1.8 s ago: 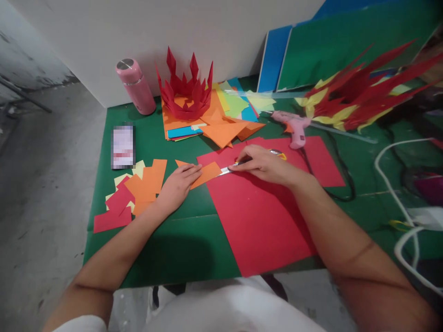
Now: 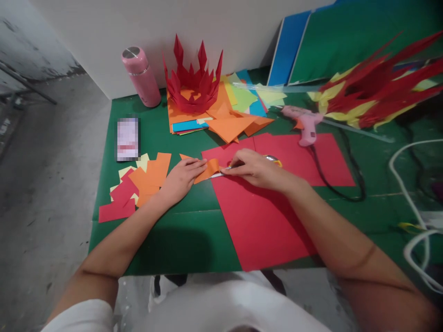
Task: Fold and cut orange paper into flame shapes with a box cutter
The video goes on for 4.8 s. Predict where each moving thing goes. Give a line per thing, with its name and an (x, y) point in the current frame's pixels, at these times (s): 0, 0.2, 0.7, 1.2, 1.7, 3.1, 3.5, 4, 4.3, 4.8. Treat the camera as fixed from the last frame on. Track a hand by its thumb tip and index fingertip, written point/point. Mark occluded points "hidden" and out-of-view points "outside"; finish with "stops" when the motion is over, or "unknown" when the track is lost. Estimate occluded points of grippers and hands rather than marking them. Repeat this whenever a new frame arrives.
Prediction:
yellow box cutter: (239, 167) (239, 168) (237, 169) (235, 169) (238, 173) (250, 157) stops
folded orange paper: (197, 169) (197, 169) (198, 169) (197, 168) (198, 170) (201, 178) (200, 179) (200, 185) (196, 182) (198, 172)
orange paper strip: (209, 169) (209, 169) (209, 169) (211, 168) (212, 169) hidden hidden (202, 161) (159, 158) (152, 169)
left hand: (196, 171)/(209, 166) (196, 170)/(209, 167) (197, 170)/(208, 168) (197, 171)/(209, 168) (199, 171)/(208, 165) (206, 188)/(214, 186) (215, 193)/(217, 187) (193, 164)/(194, 164) (154, 168)/(161, 163) (162, 176)/(164, 169)
right hand: (231, 173)/(219, 174) (230, 174)/(218, 174) (227, 174)/(217, 175) (226, 175)/(216, 176) (236, 174)/(224, 177) (214, 174)/(200, 165) (217, 171)/(201, 163) (215, 193)/(201, 167) (209, 196)/(197, 183) (218, 175)/(213, 176)

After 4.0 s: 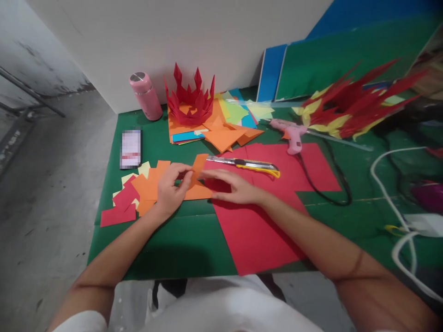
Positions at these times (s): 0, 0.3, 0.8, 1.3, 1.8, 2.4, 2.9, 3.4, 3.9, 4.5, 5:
yellow box cutter: (244, 165) (244, 165) (244, 165) (244, 165) (244, 165) (238, 163) (271, 146) (274, 152) stops
folded orange paper: (197, 190) (194, 188) (196, 178) (207, 161) (203, 170) (193, 175) (194, 176) (201, 177) (201, 176) (209, 174) (205, 173)
orange paper strip: (197, 167) (159, 164) (153, 175) (152, 173) (143, 186) stops
left hand: (190, 170)/(191, 170) (155, 174)/(161, 169) (162, 182)/(164, 176) (168, 183)/(164, 178) (193, 156)/(195, 155) (180, 155)/(188, 157) (181, 153)/(190, 157) (185, 156)/(194, 159) (193, 157)/(197, 159) (208, 174)/(201, 161) (198, 164)/(190, 155)
right hand: (211, 197)/(198, 173) (206, 201)/(194, 189) (214, 181)/(209, 182) (224, 161)/(225, 165) (219, 176)/(217, 178) (239, 165)/(245, 166) (267, 145)/(270, 143) (210, 191)/(203, 165) (213, 181)/(207, 169) (222, 165)/(226, 159) (219, 172)/(212, 168)

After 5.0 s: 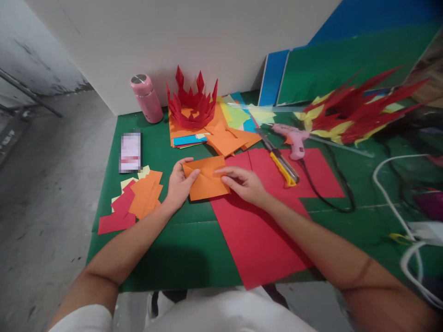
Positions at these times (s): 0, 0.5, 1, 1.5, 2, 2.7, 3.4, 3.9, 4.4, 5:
folded orange paper: (207, 178) (206, 178) (206, 178) (206, 178) (213, 177) (221, 172) (216, 173) (214, 174) (214, 178) (219, 181)
left hand: (201, 169)/(192, 160) (199, 168)/(191, 160) (200, 168)/(191, 161) (199, 168)/(190, 161) (207, 175)/(195, 162) (218, 203)/(215, 176) (210, 183)/(211, 182) (208, 180)/(205, 172) (210, 181)/(207, 174) (209, 180)/(212, 178)
right hand: (222, 177)/(214, 173) (221, 179)/(213, 174) (222, 180)/(212, 176) (228, 184)/(208, 180) (221, 182)/(214, 179) (227, 177)/(220, 169) (219, 180)/(217, 179) (221, 176)/(223, 176) (223, 173)/(228, 177) (224, 172)/(228, 174)

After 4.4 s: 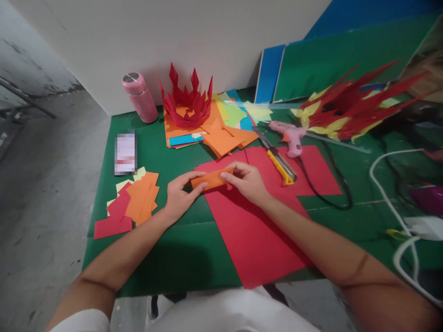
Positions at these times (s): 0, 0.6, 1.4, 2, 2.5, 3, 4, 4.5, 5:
left hand: (207, 182)/(204, 175) (206, 181)/(209, 178) (207, 182)/(209, 179) (209, 184)/(206, 178) (210, 184)/(211, 181) (204, 184)/(210, 183) (208, 185)/(208, 187) (207, 186)/(210, 185) (207, 186)/(211, 183)
right hand: (220, 173)/(225, 177) (221, 172)/(225, 174) (224, 169)/(222, 175) (225, 167)/(223, 172) (225, 165)/(224, 171) (220, 171)/(219, 177) (217, 173)/(217, 170) (216, 176)/(219, 180) (212, 190)/(217, 194)

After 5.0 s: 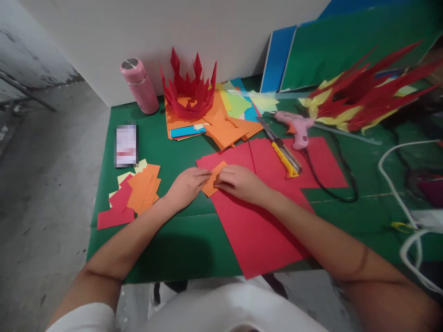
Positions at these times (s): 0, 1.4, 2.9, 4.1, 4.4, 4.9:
folded orange paper: (214, 179) (216, 179) (214, 172) stops
right hand: (214, 183)/(218, 187) (231, 175)/(235, 179) (227, 181)/(226, 183) (227, 175)/(223, 175) (226, 175)/(223, 179) (225, 173)/(227, 173)

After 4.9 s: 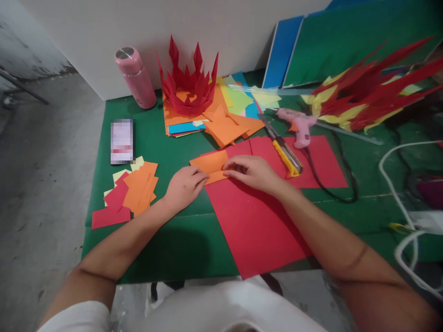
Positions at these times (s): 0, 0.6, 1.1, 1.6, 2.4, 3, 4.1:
right hand: (224, 172)/(226, 171) (223, 170)/(231, 169) (223, 170)/(232, 170) (223, 171)/(232, 171) (217, 186)/(217, 183) (231, 179)/(230, 180) (240, 165)/(243, 173)

